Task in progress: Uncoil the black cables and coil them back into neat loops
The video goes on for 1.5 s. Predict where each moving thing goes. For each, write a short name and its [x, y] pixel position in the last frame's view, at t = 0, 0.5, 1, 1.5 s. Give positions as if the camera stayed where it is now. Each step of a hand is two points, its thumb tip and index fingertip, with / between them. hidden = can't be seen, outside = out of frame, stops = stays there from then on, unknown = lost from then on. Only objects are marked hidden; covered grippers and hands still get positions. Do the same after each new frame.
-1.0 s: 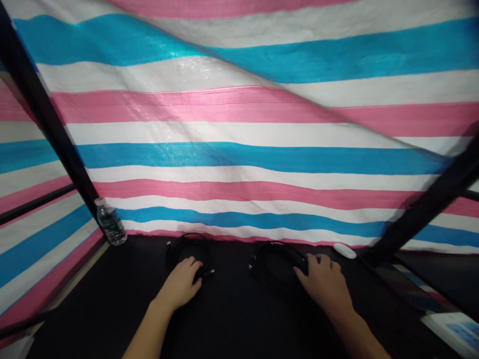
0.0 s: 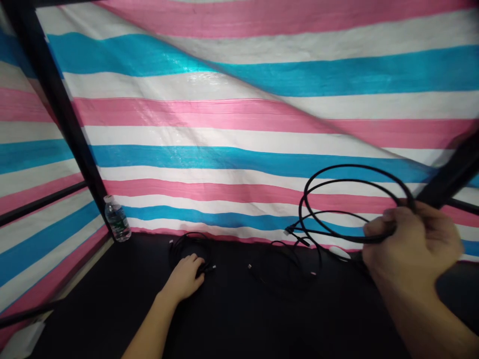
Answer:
thick black coiled cable: [353, 204] [361, 182] [314, 193] [308, 207]
left hand: [202, 275]/[206, 267] [220, 266]/[223, 258] [298, 265]/[296, 260] [283, 297]/[276, 270]
right hand: [391, 213]/[413, 209] [401, 177]/[426, 173] [345, 185]/[360, 184] [345, 200]/[352, 205]

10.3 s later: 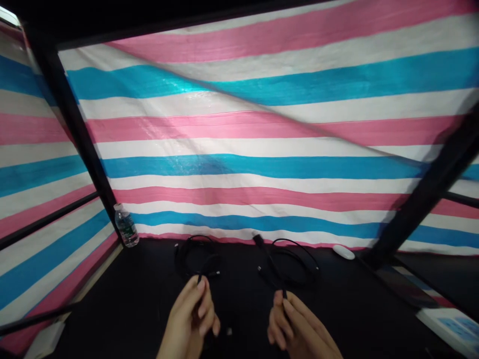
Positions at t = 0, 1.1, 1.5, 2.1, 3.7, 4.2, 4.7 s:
thick black coiled cable: [243, 314] [244, 241] [262, 250] [252, 269] [265, 299] [276, 285] [262, 285]
left hand: [202, 280]/[204, 290] [217, 255]/[229, 267] [221, 257]/[224, 263] [215, 255]/[218, 259] unknown
right hand: [284, 296]/[269, 300] [260, 231]/[259, 249] [279, 234]/[273, 251] [276, 258]/[275, 267] [261, 269]/[263, 283] [272, 248]/[272, 264] [261, 255]/[261, 259]

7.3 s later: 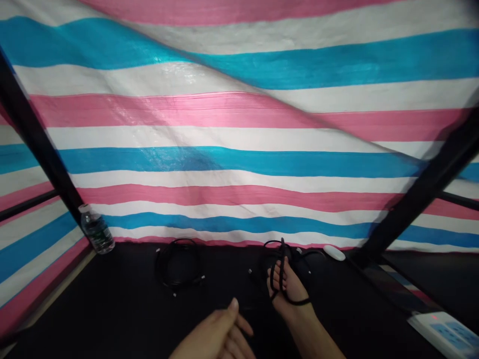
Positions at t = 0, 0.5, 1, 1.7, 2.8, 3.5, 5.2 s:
thick black coiled cable: [288, 279] [249, 305] [233, 305] [227, 308] [183, 267] [214, 310] [182, 263]
left hand: [234, 297]/[252, 338] [232, 292]/[232, 304] unknown
right hand: [282, 251]/[279, 269] [243, 271]/[245, 273] [249, 297]/[232, 273] [232, 296]/[227, 298] [228, 283]/[221, 276] [220, 294]/[216, 280] [217, 305]/[212, 280]

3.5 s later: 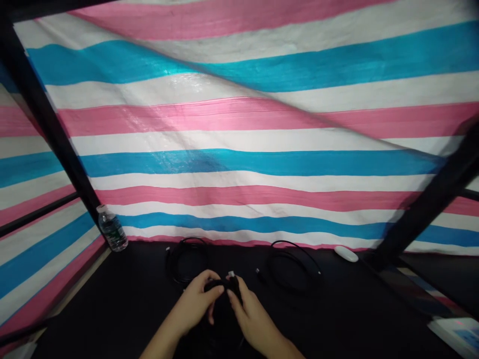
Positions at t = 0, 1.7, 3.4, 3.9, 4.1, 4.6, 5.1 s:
thick black coiled cable: [223, 304] [192, 260] [193, 259] [189, 258] [190, 263] [189, 266] [185, 264]
left hand: [226, 286]/[223, 284] [178, 253]/[176, 244] [180, 251]/[177, 248] [175, 257]/[175, 239] [174, 263]/[171, 241] [177, 299]/[189, 281] [195, 294]/[202, 270]
right hand: [229, 290]/[225, 277] [226, 301]/[221, 277] unknown

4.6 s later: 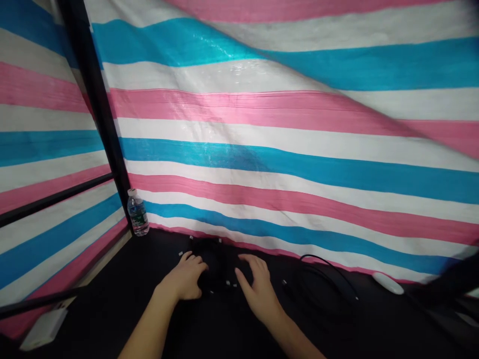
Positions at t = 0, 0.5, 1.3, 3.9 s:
thin black coiled cable: [320, 286] [320, 286] [320, 286] [251, 348]
left hand: [197, 293]/[209, 278] [218, 292]/[226, 269] [236, 286]/[240, 285] [261, 343]/[250, 349]
right hand: [238, 268]/[237, 257] [303, 307]/[307, 295] [315, 308]/[313, 308] unknown

